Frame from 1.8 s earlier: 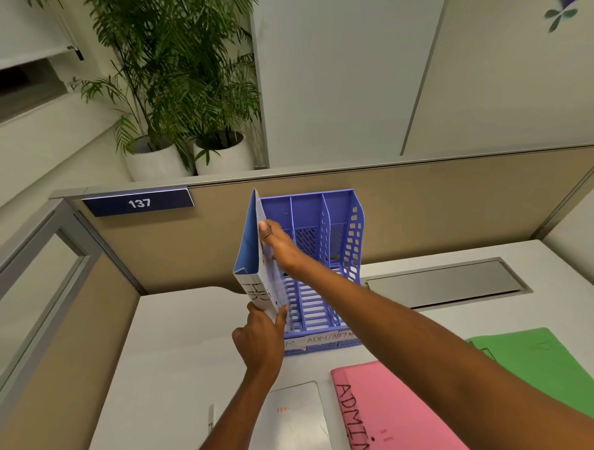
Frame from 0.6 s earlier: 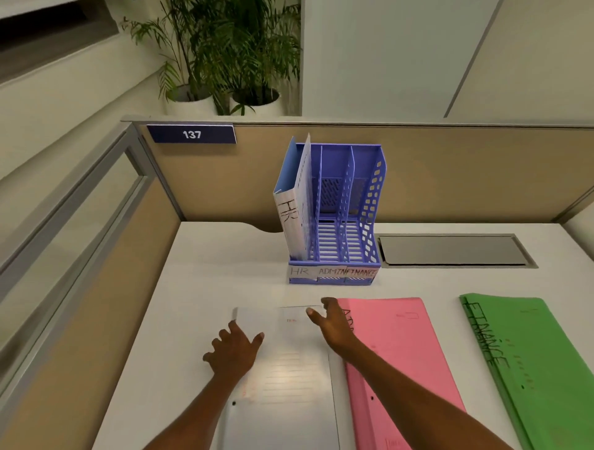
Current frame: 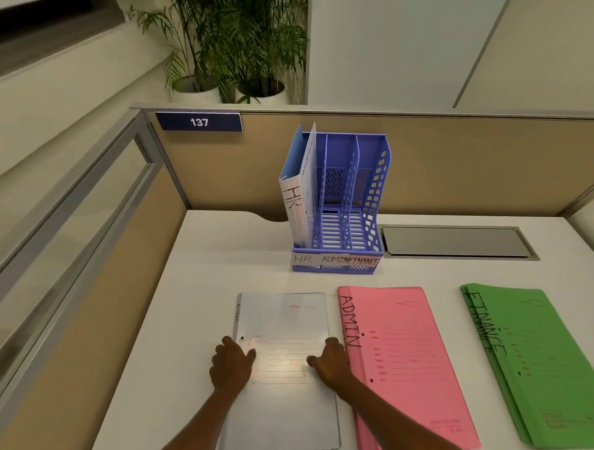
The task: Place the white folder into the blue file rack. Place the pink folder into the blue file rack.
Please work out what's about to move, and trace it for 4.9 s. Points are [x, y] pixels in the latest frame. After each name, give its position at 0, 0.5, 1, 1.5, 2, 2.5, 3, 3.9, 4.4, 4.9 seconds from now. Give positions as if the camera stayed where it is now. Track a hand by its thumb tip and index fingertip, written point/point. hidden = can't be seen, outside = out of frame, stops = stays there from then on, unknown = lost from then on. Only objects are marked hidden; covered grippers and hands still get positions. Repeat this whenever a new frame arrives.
white HR folder: [282, 369] [286, 356] [292, 287] [304, 216] [292, 174] [294, 158] [302, 168] [307, 185] stops
left hand: [253, 351]/[231, 350] [258, 347]/[240, 346] [265, 285]/[250, 273] [279, 229]/[260, 222] [290, 222]/[265, 211] [296, 195]/[267, 190] [305, 212]/[271, 200] [311, 233]/[284, 222] [325, 278]/[298, 261] [353, 324]/[326, 298]
right hand: [308, 358]/[327, 342] [311, 343]/[326, 336] [328, 265]/[338, 258] [346, 192]/[352, 196] [325, 115]/[325, 127] [323, 85]/[321, 98] [314, 94]/[315, 107] [300, 150]/[314, 151] [334, 213]/[344, 211] [381, 297]/[397, 292]

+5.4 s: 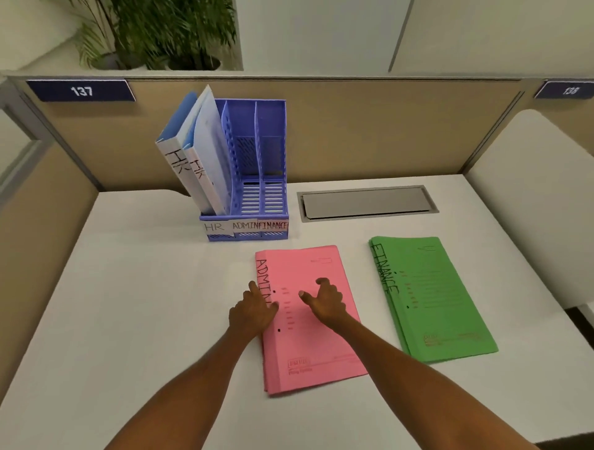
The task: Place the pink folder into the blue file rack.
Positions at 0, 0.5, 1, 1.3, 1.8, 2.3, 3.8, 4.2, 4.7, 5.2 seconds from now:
pink ADMIN folder: [307, 315] [307, 315] [309, 314] [310, 313] [319, 309] [312, 292] [201, 125] [215, 121] [222, 122] [224, 142]
left hand: [278, 302]/[254, 288] [290, 318]/[260, 308] [285, 318]/[262, 314] [282, 314]/[276, 312] [308, 314]/[292, 292] [298, 299]/[287, 274] [215, 166]/[184, 157] [227, 170]/[200, 162] [241, 174]/[219, 172] [242, 193]/[222, 190]
right hand: [299, 291]/[318, 283] [308, 315]/[331, 296] [315, 326]/[346, 299] [316, 319]/[349, 298] [317, 317]/[345, 299] [324, 263]/[342, 274] [230, 73]/[231, 87] [234, 62]/[223, 77] [233, 65]/[225, 86] [227, 87]/[221, 110]

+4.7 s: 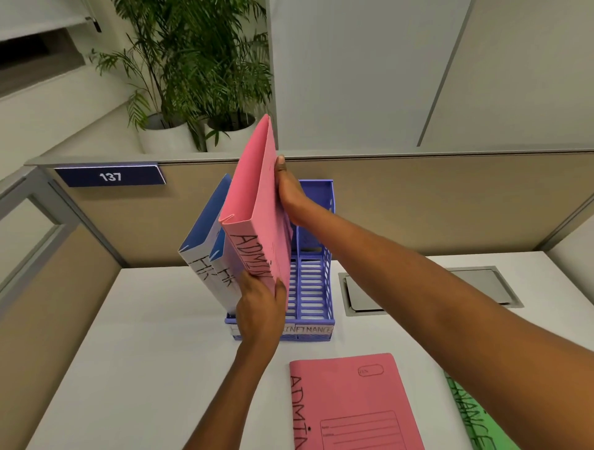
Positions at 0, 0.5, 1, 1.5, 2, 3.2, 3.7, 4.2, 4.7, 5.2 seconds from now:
pink ADMIN folder: [260, 213] [261, 236] [261, 244] [259, 249] stops
pink ADMIN folder: [353, 406] [353, 406] [353, 406] [353, 406] [353, 406] [354, 447] [337, 392] [294, 307] [257, 242] [250, 231]
left hand: [280, 280]/[253, 275] [280, 297]/[255, 292] [279, 304]/[261, 301] [290, 364]/[260, 355] [315, 435]/[284, 408] outside/[326, 446] [332, 433]/[315, 394] [282, 350]/[260, 337] [249, 315]/[232, 312] [259, 296]/[226, 294]
right hand: [276, 152]/[265, 170] [269, 179]/[259, 197] [265, 205]/[264, 220] [281, 273]/[294, 265] [330, 387]/[352, 366] outside [390, 374]/[396, 380] [355, 271]/[341, 280] [300, 185]/[294, 208] [270, 156]/[273, 170]

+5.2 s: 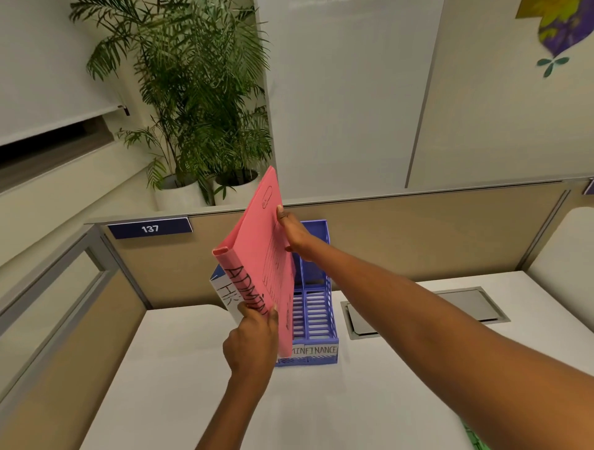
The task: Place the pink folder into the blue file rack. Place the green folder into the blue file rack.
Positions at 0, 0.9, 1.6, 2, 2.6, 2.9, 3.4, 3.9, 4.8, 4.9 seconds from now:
pink ADMIN folder: [262, 264] [277, 267] [278, 279] [291, 278] [282, 278] stops
green FINANCE folder: [473, 438] [473, 438] [473, 438] [473, 438] [473, 438] [473, 438] [473, 438] [473, 438] [570, 447] [561, 432]
left hand: [274, 309]/[248, 311] [290, 319]/[272, 319] [293, 330]/[270, 325] [295, 344]/[273, 330] [349, 400]/[324, 363] [409, 421]/[382, 377] [488, 433]/[455, 396] [506, 429]/[462, 393] [527, 431]/[506, 404] [521, 423]/[500, 398]
right hand: [276, 204]/[278, 215] [266, 220]/[275, 219] [266, 256]/[273, 243] [282, 272]/[296, 259] [362, 359]/[378, 336] [447, 403]/[464, 376] [540, 423]/[552, 405] [545, 422]/[557, 406] [545, 399]/[572, 400] [537, 386]/[562, 387]

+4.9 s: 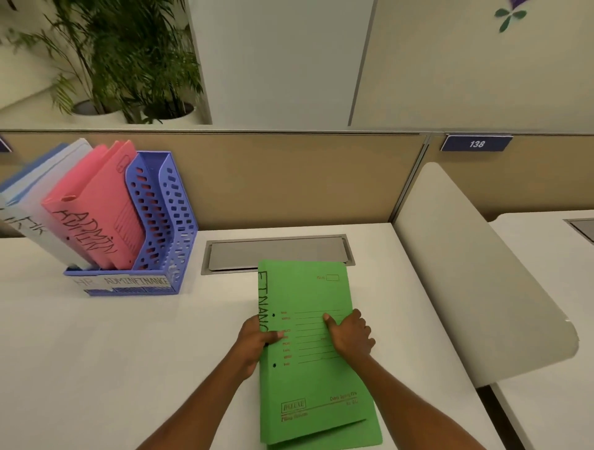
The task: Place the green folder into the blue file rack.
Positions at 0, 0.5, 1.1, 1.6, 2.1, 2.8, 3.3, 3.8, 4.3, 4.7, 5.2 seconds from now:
green FINANCE folder: [311, 348] [260, 298] [174, 234] [116, 203] [85, 204] [130, 187] [138, 200] [138, 211] [130, 207] [125, 208] [125, 208]
left hand: [284, 341]/[282, 322] [217, 295]/[210, 272] [104, 241]/[88, 231] [55, 229]/[31, 233] [26, 211]/outside [98, 215]/[89, 232] [115, 231]/[108, 245] [123, 239]/[120, 254] [128, 255]/[111, 264] [179, 297]/[156, 272] [252, 338]/[236, 310]
right hand: [325, 314]/[353, 316] [274, 262]/[292, 269] [174, 188]/[200, 196] [103, 136]/[126, 146] [77, 117]/[103, 138] [116, 113]/[132, 129] [117, 130]/[140, 146] [94, 159]/[124, 169] [92, 181]/[130, 183] [166, 244]/[193, 242] [271, 310]/[292, 307]

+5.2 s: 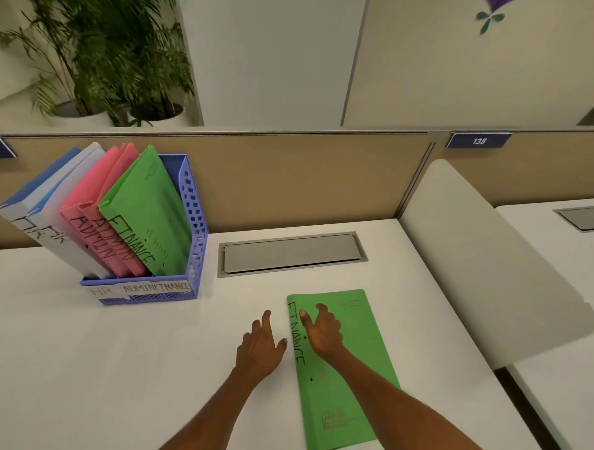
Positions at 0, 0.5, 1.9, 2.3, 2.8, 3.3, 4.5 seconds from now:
green FINANCE folder: [342, 366] [345, 367] [255, 297] [180, 238] [83, 191] [89, 175] [132, 202]
left hand: [285, 338]/[266, 312] [318, 357]/[295, 331] [232, 297]/[211, 281] [165, 253]/[135, 234] [76, 211]/[44, 197] [102, 218]/[85, 225] [163, 260]/[160, 266]
right hand: [301, 310]/[319, 306] [348, 346]/[371, 338] [288, 263]/[293, 275] [230, 200]/[241, 212] [140, 139]/[157, 154] [129, 115]/[144, 129] [127, 193]/[144, 181]

